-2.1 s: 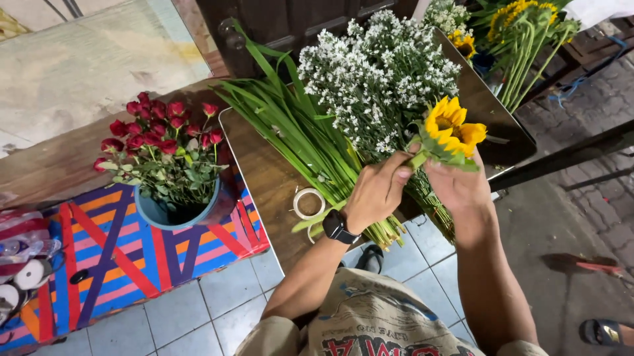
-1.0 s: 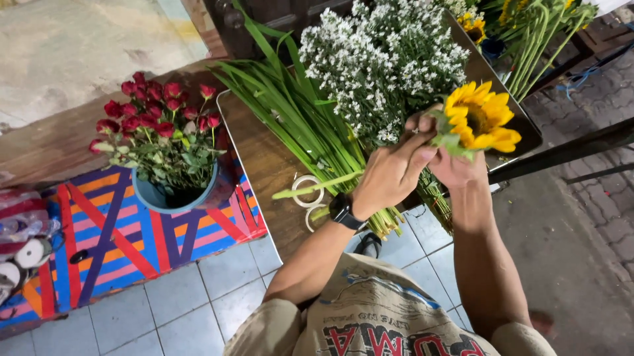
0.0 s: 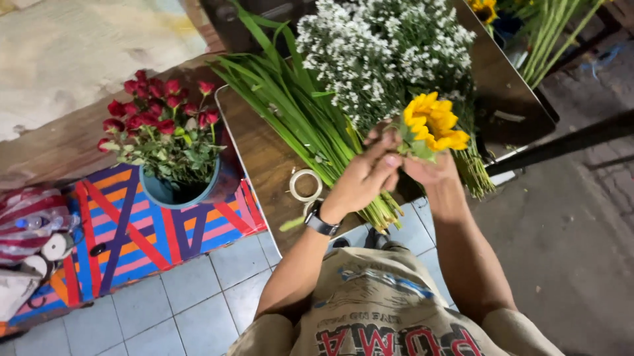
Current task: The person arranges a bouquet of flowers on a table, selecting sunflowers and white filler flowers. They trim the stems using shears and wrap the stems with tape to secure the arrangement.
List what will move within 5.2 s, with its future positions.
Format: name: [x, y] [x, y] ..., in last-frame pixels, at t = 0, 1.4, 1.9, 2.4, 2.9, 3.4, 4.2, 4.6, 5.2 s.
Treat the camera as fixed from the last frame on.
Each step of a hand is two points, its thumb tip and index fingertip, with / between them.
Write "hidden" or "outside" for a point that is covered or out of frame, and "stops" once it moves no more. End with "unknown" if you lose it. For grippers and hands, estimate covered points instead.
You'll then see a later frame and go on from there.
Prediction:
sunflower with long green stems: [426, 131] [261, 197] [225, 194] [240, 176] [240, 175] [304, 160] [438, 192] [430, 193] [499, 230]
roll of white tape: [316, 212] [316, 212] [316, 212] [311, 211] [325, 206] [347, 204] [418, 215] [434, 227] [456, 237]
left hand: [391, 157]/[402, 151] [272, 226]/[277, 223] [223, 216]/[233, 219] [234, 203]/[241, 205] [234, 203]/[243, 204] [292, 186]/[301, 190] [418, 214]/[416, 227] [416, 226]/[424, 237] [474, 253]/[467, 260]
right hand: [408, 140]/[389, 119] [325, 182]/[319, 174] [329, 195]/[326, 190] [308, 206]/[312, 203] [333, 212]/[333, 202] [362, 206]/[357, 201] [423, 212]/[423, 216] [488, 216]/[482, 222] [465, 232]/[471, 243]

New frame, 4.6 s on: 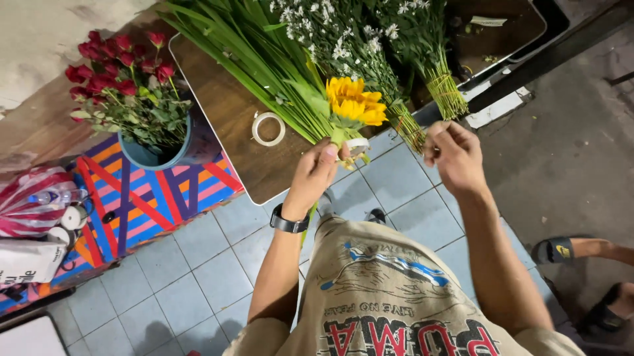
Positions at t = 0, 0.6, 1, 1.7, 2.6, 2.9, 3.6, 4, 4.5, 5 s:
sunflower with long green stems: [350, 110] [416, 139] [380, 120] [443, 82] [463, 111] [472, 75] [485, 104] [492, 101] [539, 168] [517, 158]
roll of white tape: [357, 147] [395, 158] [397, 158] [433, 125] [439, 157] [452, 145] [443, 155] [457, 138] [480, 108] [447, 132]
left hand: [336, 148]/[351, 160] [388, 166]/[389, 177] [361, 151]/[378, 164] [406, 115]/[426, 115] [426, 136]/[441, 144] [434, 118]/[442, 120] [421, 138]/[472, 116] [443, 134]/[460, 111] [465, 176]/[486, 171] [455, 166]/[471, 188]
right hand: [433, 133]/[426, 140] [406, 153]/[413, 165] [444, 152]/[438, 146] [423, 151]/[416, 144] [458, 142]/[458, 163] [469, 141]/[470, 137] [457, 121]/[457, 128] [472, 141]/[468, 129] [496, 120]/[497, 100] [481, 175]/[502, 120]

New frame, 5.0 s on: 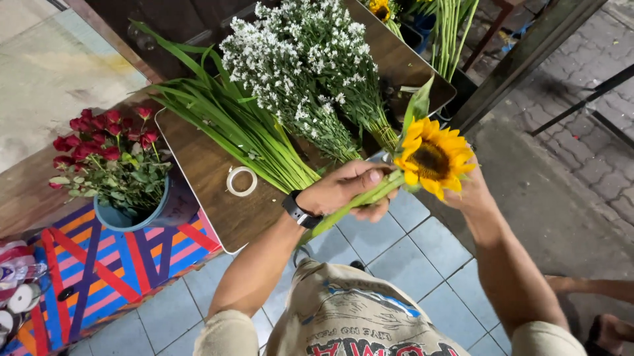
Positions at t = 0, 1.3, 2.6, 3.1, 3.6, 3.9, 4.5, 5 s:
sunflower with long green stems: [421, 162] [382, 109] [343, 95] [349, 105] [352, 114] [335, 115] [353, 116] [347, 99]
left hand: [380, 174]/[396, 191] [353, 135]/[357, 125] [323, 130]/[320, 109] [322, 144]/[336, 141] [334, 154]/[326, 127] [321, 140]/[319, 127] [320, 138]/[330, 128] [332, 119]/[334, 116]
right hand: [410, 188]/[416, 144] [381, 127]/[385, 152] [321, 121]/[325, 124] [333, 130]/[334, 136] [339, 137]/[338, 145] [320, 150]/[322, 136] [337, 141]/[345, 133] [331, 130]/[337, 134]

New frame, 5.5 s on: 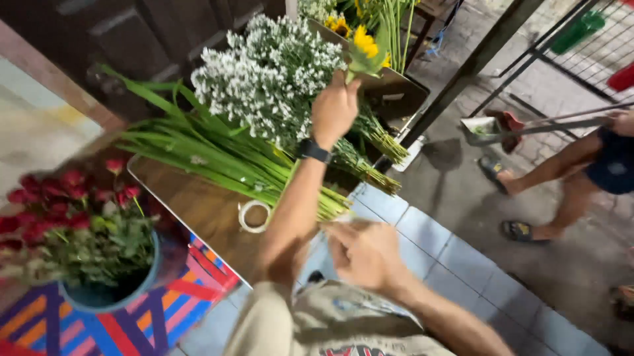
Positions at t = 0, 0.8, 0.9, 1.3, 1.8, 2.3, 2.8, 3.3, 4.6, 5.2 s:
sunflower with long green stems: [361, 59] [353, 103] [356, 108] [373, 87] [386, 103] [425, 116] [466, 85] [368, 92] [388, 98] [439, 104]
roll of white tape: [342, 218] hidden hidden hidden [360, 186] [370, 201] [408, 164] [409, 153] [418, 163] [396, 185]
left hand: [368, 87]/[364, 91] [376, 102]/[381, 124] [377, 97]/[400, 91] [391, 81]/[405, 103] [422, 85]/[436, 85] [474, 90]/[474, 70] [427, 194]/[405, 163] [394, 162]/[386, 169] [385, 161]/[370, 162] [385, 165]/[379, 168]
right hand: [384, 197]/[384, 203] [351, 202]/[349, 168] [358, 199]/[349, 161] [353, 174]/[371, 166] [375, 186]/[365, 182] [374, 191]/[371, 183] [412, 137]/[408, 128] [419, 164]/[420, 129] [415, 163]/[411, 159] [396, 164]/[391, 167]

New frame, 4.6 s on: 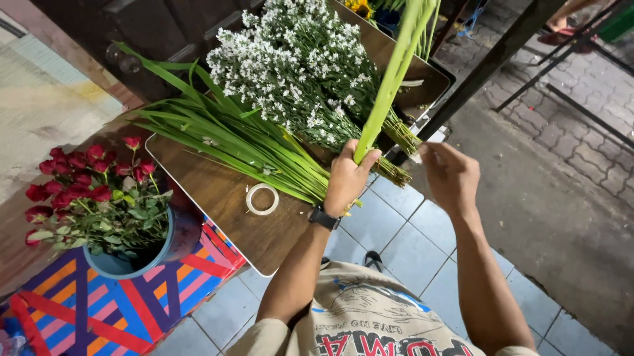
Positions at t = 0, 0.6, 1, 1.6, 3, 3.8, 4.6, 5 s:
sunflower with long green stems: [392, 84] [446, 92] [453, 89] [479, 81] [536, 75] [436, 74] [516, 72] [469, 52]
roll of white tape: [420, 154] [396, 176] [426, 167] [416, 165] [386, 132] hidden [391, 188] [416, 149]
left hand: [385, 150]/[371, 151] [384, 154]/[379, 157] [396, 157]/[388, 156] [410, 149]/[401, 149] [364, 159]/[385, 110] [382, 146]/[394, 154] [427, 152]/[435, 119] [421, 130]/[420, 92]
right hand: [418, 153]/[414, 150] [397, 154]/[392, 157] [429, 141]/[423, 150] [418, 146]/[416, 154] [366, 146]/[377, 122] [442, 152]/[443, 139] [489, 116]/[486, 140] [410, 148]/[433, 147]

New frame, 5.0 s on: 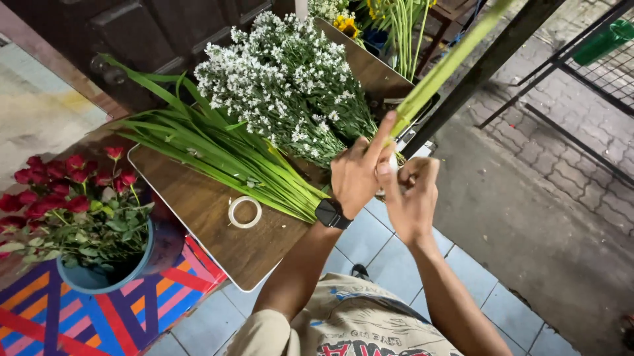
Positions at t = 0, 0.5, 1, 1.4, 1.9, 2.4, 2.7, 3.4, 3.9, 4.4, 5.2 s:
sunflower with long green stems: [436, 79] [436, 95] [452, 112] [448, 102] [453, 111] [418, 89] [399, 79] [315, 85] [230, 150] [199, 210] [229, 151]
roll of white tape: [389, 168] [403, 171] hidden hidden hidden hidden hidden hidden [380, 218] [283, 182] [215, 170]
left hand: [392, 150]/[391, 115] [388, 173]/[382, 159] [378, 187]/[386, 190] [366, 170]/[369, 158] [404, 205]/[399, 217] [386, 156]/[382, 144] [383, 148]/[387, 153] [328, 118]/[318, 121] [291, 186]/[290, 193] [254, 217]/[266, 231] [275, 189]/[279, 207]
right hand: [383, 167]/[406, 167] [409, 167]/[405, 159] [374, 198]/[372, 184] [382, 168]/[381, 160] [408, 182]/[401, 167] [400, 152]/[397, 144] [393, 149]/[396, 152] [386, 193]/[382, 192] [386, 218]/[378, 212] [290, 195]/[276, 186] [225, 137]/[222, 123]

